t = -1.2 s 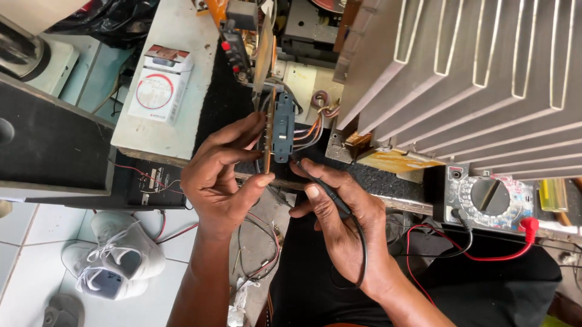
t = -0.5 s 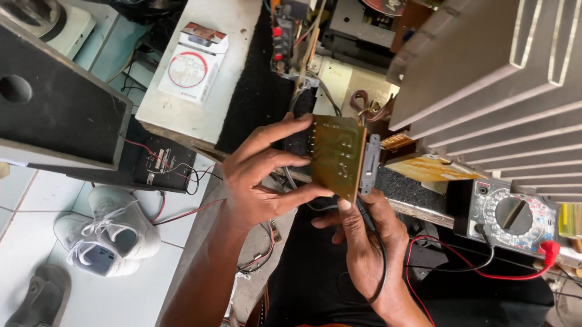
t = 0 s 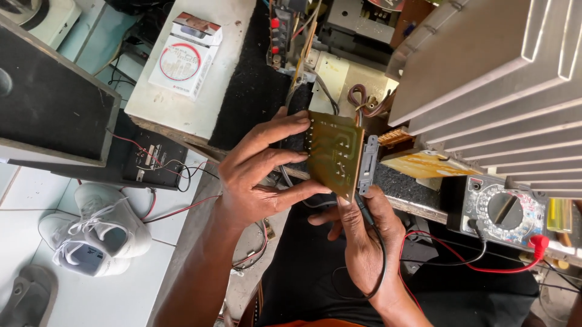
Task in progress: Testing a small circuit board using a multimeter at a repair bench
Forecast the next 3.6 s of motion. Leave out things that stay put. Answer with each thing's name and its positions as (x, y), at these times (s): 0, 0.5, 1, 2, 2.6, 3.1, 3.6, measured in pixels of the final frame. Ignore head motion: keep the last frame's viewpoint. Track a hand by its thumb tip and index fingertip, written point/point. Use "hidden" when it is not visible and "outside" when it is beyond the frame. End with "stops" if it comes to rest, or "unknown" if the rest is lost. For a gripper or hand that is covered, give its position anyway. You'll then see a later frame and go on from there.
small circuit board with gray switch: (336, 154) (323, 147) (327, 157) (346, 163) stops
black multimeter probe: (364, 210) (361, 208) (376, 214) stops
right hand: (346, 198)/(338, 195) (343, 202)/(340, 173) (357, 207)/(357, 182) (357, 196)/(347, 191) (352, 194)/(345, 176) (352, 193)/(343, 183) (355, 193)/(346, 179)

